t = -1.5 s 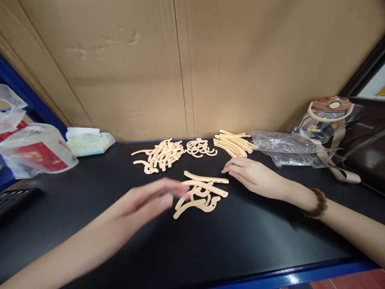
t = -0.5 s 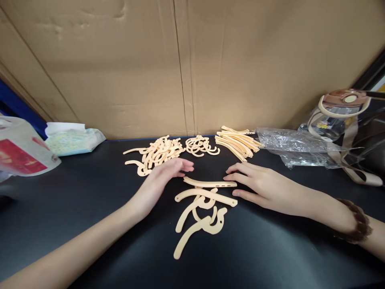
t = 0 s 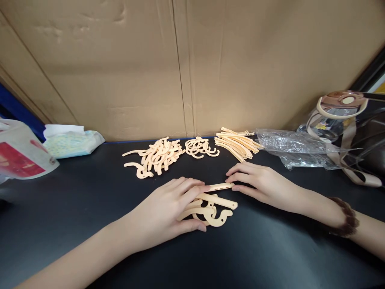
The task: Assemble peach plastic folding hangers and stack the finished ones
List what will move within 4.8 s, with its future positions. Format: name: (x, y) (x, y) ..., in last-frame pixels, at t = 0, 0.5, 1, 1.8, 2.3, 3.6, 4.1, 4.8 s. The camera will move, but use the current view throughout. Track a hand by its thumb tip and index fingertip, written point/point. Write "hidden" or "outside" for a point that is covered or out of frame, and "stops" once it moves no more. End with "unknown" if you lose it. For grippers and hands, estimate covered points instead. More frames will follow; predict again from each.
peach plastic hanger hook: (208, 208) (208, 208) (208, 208) (208, 208) (208, 208) (230, 249) (235, 247) (244, 195)
long peach hanger arm: (209, 198) (206, 193) (209, 196) (215, 191) (209, 192) (204, 198) stops
long peach hanger arm: (209, 188) (208, 183) (213, 185) (218, 185) (215, 186) (220, 184) stops
curved peach hanger clip piece: (206, 213) (206, 212) (209, 215) (202, 197) (203, 194) (196, 201) stops
curved peach hanger clip piece: (195, 204) (193, 202) (197, 205) (196, 190) (196, 188) (196, 186) (195, 189) (196, 193)
left hand: (207, 227)/(212, 192) (209, 229)/(205, 177) (209, 226)/(207, 169) (197, 191)/(202, 169) (198, 189)/(205, 175) (193, 182)/(197, 185) (193, 182)/(194, 188) (193, 185)/(193, 189)
right hand: (234, 187)/(227, 186) (236, 183)/(230, 186) (234, 189)/(230, 186) (235, 190)/(228, 187) (233, 220)/(217, 214) (237, 274)/(221, 246) (241, 233)/(239, 243) (249, 197)/(238, 198)

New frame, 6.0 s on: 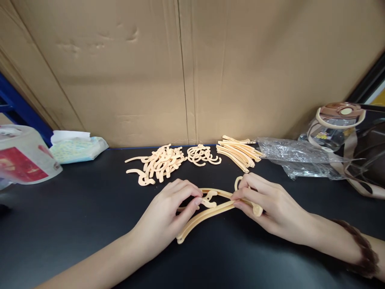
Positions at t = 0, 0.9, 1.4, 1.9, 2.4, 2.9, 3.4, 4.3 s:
peach plastic hanger hook: (248, 197) (266, 191) (248, 192) (241, 196) (230, 236) (227, 232) (227, 232) (230, 232)
long peach hanger arm: (206, 214) (222, 222) (200, 221) (158, 224) (191, 231) (190, 230) (194, 231) (191, 228)
curved peach hanger clip piece: (201, 201) (195, 208) (192, 212) stops
left hand: (200, 200)/(204, 207) (220, 240)/(230, 211) (209, 277)/(226, 261) (209, 260)/outside (229, 245)/(213, 258) (221, 245)/(213, 257) (223, 253)/(214, 259) (225, 245)/(223, 245)
right hand: (238, 201)/(234, 204) (255, 188)/(250, 196) (239, 201)/(238, 190) (235, 210)/(241, 214) (238, 241)/(237, 248) (234, 237)/(238, 248) (231, 235)/(238, 248) (233, 241)/(234, 236)

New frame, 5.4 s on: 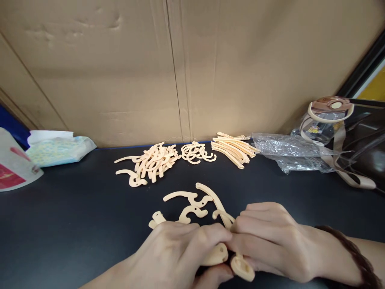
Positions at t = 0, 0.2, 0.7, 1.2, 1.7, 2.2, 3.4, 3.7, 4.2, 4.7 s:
peach plastic hanger hook: (233, 242) (234, 232) (223, 227) (223, 227) (224, 231) (225, 216) (229, 238) (229, 237) (230, 246) (228, 244)
long peach hanger arm: (191, 246) (191, 240) (193, 241) (193, 238) (192, 236) (191, 229) (193, 241) (193, 239) (194, 248) (194, 252)
left hand: (227, 268)/(228, 244) (224, 255)/(226, 225) (227, 255)/(227, 240) (227, 250)/(227, 237) (226, 250)/(229, 243) (216, 233)/(215, 214) (227, 264)/(227, 249) (224, 263)/(231, 245) (227, 268)/(229, 253) (230, 271)/(224, 256)
right hand: (243, 265)/(232, 251) (234, 237)/(221, 232) (230, 230)/(220, 234) (229, 230)/(221, 233) (229, 236)/(225, 240) (234, 221)/(226, 220) (234, 238)/(240, 255) (233, 237)/(240, 254) (241, 241)/(246, 264) (250, 254)/(228, 250)

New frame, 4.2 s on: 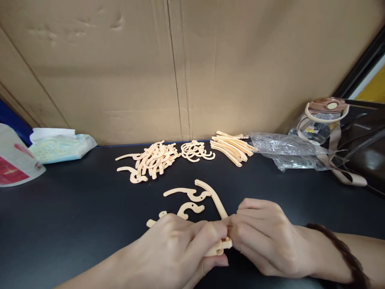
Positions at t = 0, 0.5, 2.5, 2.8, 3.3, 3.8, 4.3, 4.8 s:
peach plastic hanger hook: (226, 237) (224, 235) (199, 182) (200, 163) (204, 173) (191, 163) (192, 163) (206, 177)
long peach hanger arm: (192, 238) (193, 241) (163, 201) (168, 199) (170, 200) (158, 200) (163, 200) (167, 204)
long peach hanger arm: (220, 206) (220, 206) (220, 206) (220, 206) (229, 188) (230, 196) (228, 202) (228, 199)
left hand: (222, 255)/(224, 243) (224, 257)/(220, 246) (193, 196)/(194, 196) (182, 190)/(194, 171) (189, 202)/(208, 181) (188, 191)/(193, 174) (186, 190)/(201, 182) (193, 202)/(216, 190)
right hand: (236, 232)/(241, 253) (244, 242)/(224, 241) (252, 269)/(247, 270) (228, 234)/(221, 217) (239, 188)/(240, 194) (236, 186)/(238, 203) (231, 207)/(224, 209) (231, 203)/(226, 202)

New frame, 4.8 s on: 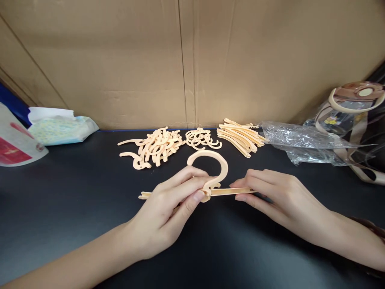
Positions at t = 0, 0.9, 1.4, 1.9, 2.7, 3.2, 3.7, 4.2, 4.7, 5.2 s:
peach plastic hanger hook: (215, 167) (224, 177) (229, 179) (234, 190) (223, 183) (213, 151) (235, 116) (244, 98) (279, 145) (328, 138)
long peach hanger arm: (171, 195) (175, 199) (176, 199) (179, 202) (173, 195) (178, 194) (203, 166) (202, 155) (236, 195) (249, 168)
long peach hanger arm: (237, 191) (236, 197) (238, 198) (243, 200) (243, 194) (246, 190) (250, 167) (273, 158) (352, 208) hidden
left hand: (199, 194)/(226, 183) (205, 202)/(223, 203) (206, 205)/(222, 209) (209, 209)/(230, 211) (209, 198)/(235, 198) (198, 191)/(222, 164) (189, 176)/(200, 160) (182, 163)/(189, 152) (214, 199)/(223, 184) (195, 178)/(197, 171)
right hand: (240, 196)/(234, 194) (242, 201)/(233, 195) (246, 201)/(238, 197) (251, 200)/(242, 201) (247, 200)/(238, 198) (239, 196)/(233, 196) (254, 168)/(254, 163) (266, 168)/(269, 148) (264, 204)/(234, 194) (262, 173)/(240, 169)

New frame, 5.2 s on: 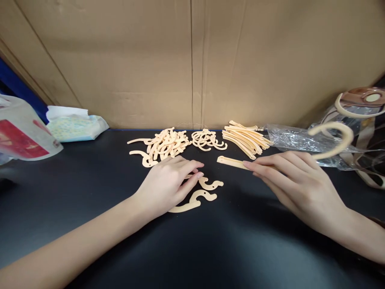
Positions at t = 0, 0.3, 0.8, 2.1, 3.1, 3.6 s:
peach plastic hanger hook: (336, 139) (323, 135) (313, 138) (297, 150) (303, 150) (282, 150)
long peach hanger arm: (256, 167) (254, 170) (249, 172) (237, 200) (237, 201) (234, 196)
curved peach hanger clip piece: (202, 181) (196, 183) (193, 177) (188, 197) stops
left hand: (203, 175)/(204, 169) (208, 188)/(203, 190) (204, 181)/(199, 183) (224, 212)/(210, 198) (227, 216)/(198, 207) (224, 208)/(211, 189)
right hand: (268, 172)/(247, 167) (269, 175)/(244, 171) (268, 178)/(241, 173) (260, 206)/(235, 203) (261, 209)/(236, 204) (257, 198)/(233, 196)

